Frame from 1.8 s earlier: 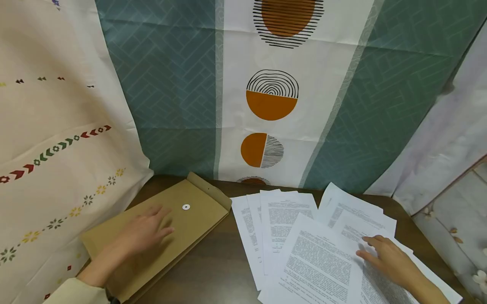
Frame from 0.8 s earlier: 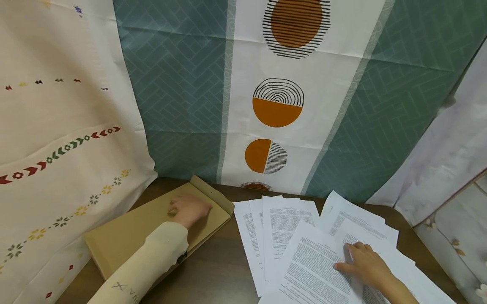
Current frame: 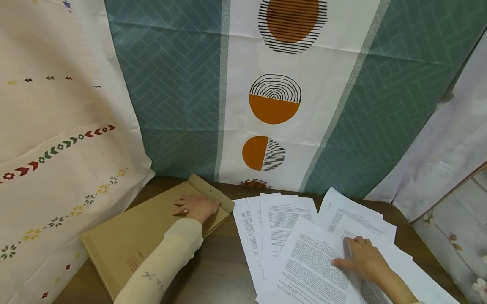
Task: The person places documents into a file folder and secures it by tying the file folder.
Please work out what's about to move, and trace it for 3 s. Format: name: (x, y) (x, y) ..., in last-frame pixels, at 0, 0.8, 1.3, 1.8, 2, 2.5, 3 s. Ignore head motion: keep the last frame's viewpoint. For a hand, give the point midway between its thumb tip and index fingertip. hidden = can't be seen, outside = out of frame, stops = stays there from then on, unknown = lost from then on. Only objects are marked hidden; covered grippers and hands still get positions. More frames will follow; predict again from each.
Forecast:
brown kraft file envelope: (154, 236) (159, 238) (162, 240) (165, 242) (163, 246) (164, 252) (164, 259)
left hand: (202, 198) (212, 203) (218, 213) (221, 229) (222, 234) (224, 251) (228, 263)

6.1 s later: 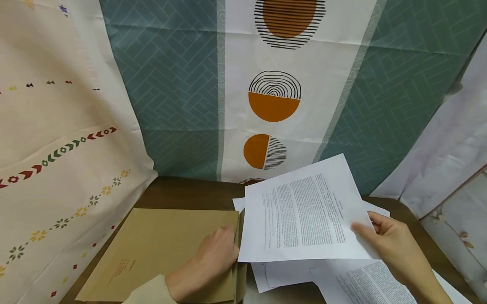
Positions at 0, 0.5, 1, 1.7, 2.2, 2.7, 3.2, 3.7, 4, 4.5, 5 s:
white printed document sheet: (302, 214) (293, 235) (289, 242) (265, 251) (251, 254) (242, 255) (235, 256) (230, 256) (222, 255) (210, 255) (202, 254)
right hand: (349, 221) (338, 238) (338, 243) (309, 272) (296, 277) (286, 281) (280, 281) (281, 274) (273, 273) (259, 265) (251, 261)

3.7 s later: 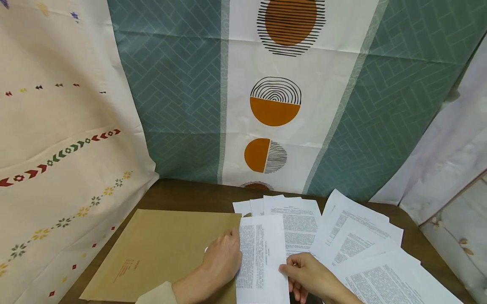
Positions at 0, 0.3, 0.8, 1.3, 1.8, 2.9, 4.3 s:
white printed document sheet: (230, 258) (221, 257) (210, 257) (202, 256) (202, 255) (189, 257) (183, 259)
right hand: (281, 277) (272, 275) (259, 267) (250, 264) (253, 270) (245, 270) (242, 267)

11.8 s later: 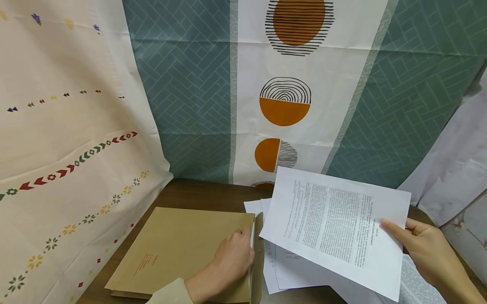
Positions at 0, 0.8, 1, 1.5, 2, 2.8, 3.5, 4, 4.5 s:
white printed document sheet: (335, 224) (319, 244) (317, 249) (313, 257) (305, 259) (286, 260) (271, 258) (258, 257) (254, 257)
right hand: (382, 230) (364, 247) (363, 253) (358, 256) (347, 254) (323, 247) (308, 247) (296, 247) (303, 250)

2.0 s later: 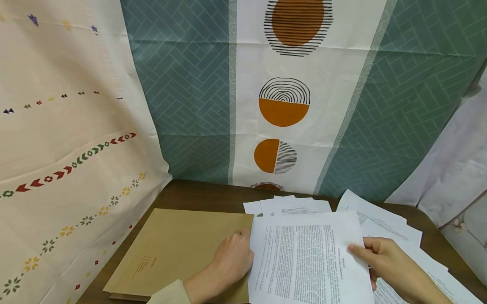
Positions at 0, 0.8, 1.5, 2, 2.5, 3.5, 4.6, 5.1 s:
white printed document sheet: (304, 261) (285, 262) (270, 260) (257, 259) (253, 259) (236, 258) (217, 257) (211, 257)
right hand: (347, 256) (322, 249) (308, 249) (295, 249) (302, 252) (288, 255) (270, 249) (264, 249)

